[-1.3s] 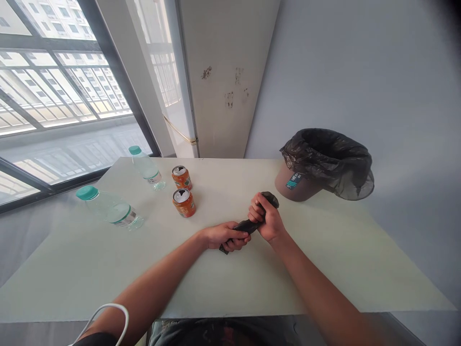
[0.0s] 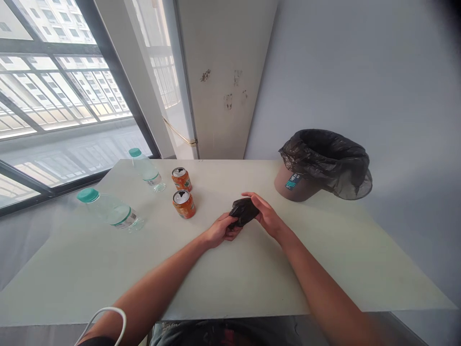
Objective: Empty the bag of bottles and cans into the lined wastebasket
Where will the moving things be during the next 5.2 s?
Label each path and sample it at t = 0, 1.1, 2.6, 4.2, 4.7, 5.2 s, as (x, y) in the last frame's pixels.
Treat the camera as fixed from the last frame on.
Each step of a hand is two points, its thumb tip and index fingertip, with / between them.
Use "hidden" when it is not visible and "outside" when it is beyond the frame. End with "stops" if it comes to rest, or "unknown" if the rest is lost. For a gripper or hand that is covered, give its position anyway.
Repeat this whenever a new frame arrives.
spare black trash bag: (243, 211) (304, 224) (331, 240) stops
clear bottle with teal cap: (113, 211) (113, 211) (113, 211) hidden (108, 169) (231, 153)
left hand: (239, 218)/(235, 222) (227, 202)/(229, 213) (231, 268)/(218, 251) (242, 250)/(222, 244) unknown
right hand: (252, 196)/(244, 196) (306, 218)/(310, 220) (334, 178)/(342, 164) (22, 221)/(29, 193) (127, 170)/(96, 143) (238, 134)/(244, 124)

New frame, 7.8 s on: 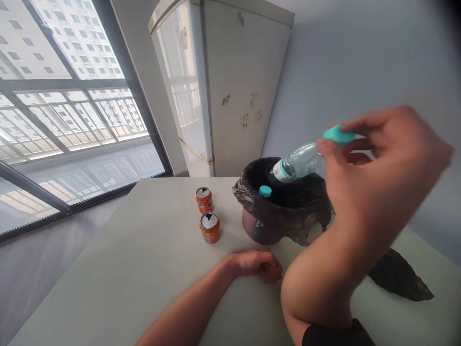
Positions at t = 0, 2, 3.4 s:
clear bottle with teal cap: (308, 158) hidden (254, 183)
orange soda can: (210, 228) (185, 202) hidden
right hand: (322, 147)/(326, 132) (204, 208)/(188, 184) (210, 199)/(205, 196)

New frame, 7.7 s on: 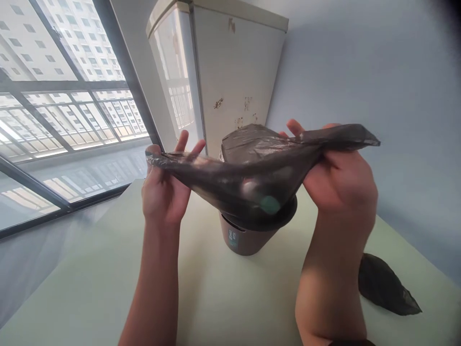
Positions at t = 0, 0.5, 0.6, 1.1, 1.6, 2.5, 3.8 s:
translucent black bin liner: (256, 176) (250, 183) (252, 184) (251, 188) (251, 194) (244, 199) (244, 197)
left hand: (165, 147)/(163, 157) (182, 165)/(193, 171) (191, 183)/(199, 192) (200, 165)/(222, 176) (214, 162)/(230, 179) (234, 174)/(233, 172) (217, 173)/(220, 169)
right hand: (314, 143)/(327, 140) (303, 141)/(307, 144) (304, 142)/(311, 148) (310, 136)/(297, 158) (274, 157)/(279, 171) (233, 190)/(238, 172) (251, 178)/(259, 192)

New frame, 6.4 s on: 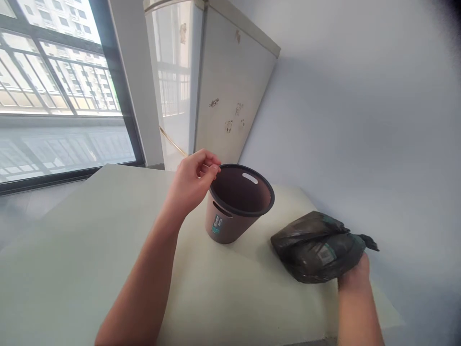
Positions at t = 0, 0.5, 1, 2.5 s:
spare black trash bag: hidden (343, 280) (347, 324) (271, 189)
left hand: (217, 169)/(221, 169) (213, 169)/(222, 173) (233, 177)/(237, 185) (189, 132)/(192, 150)

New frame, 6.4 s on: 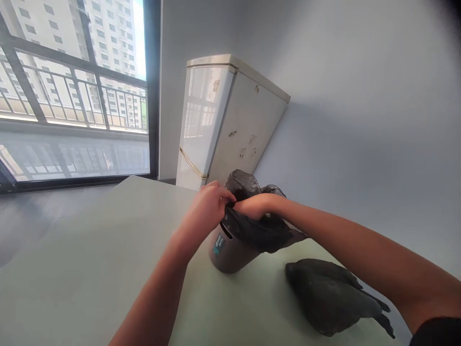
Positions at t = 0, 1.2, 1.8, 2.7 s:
spare black trash bag: (258, 219) (247, 222) (243, 222) (315, 218)
brown wastebasket: (236, 242) (236, 240) (237, 240) (299, 225)
left hand: (223, 199)/(238, 202) (202, 229)/(205, 229) (199, 212)/(209, 205) (213, 227)/(219, 212)
right hand: (239, 219)/(241, 219) (283, 275)/(259, 272) (261, 249)/(254, 236) (353, 233)/(354, 231)

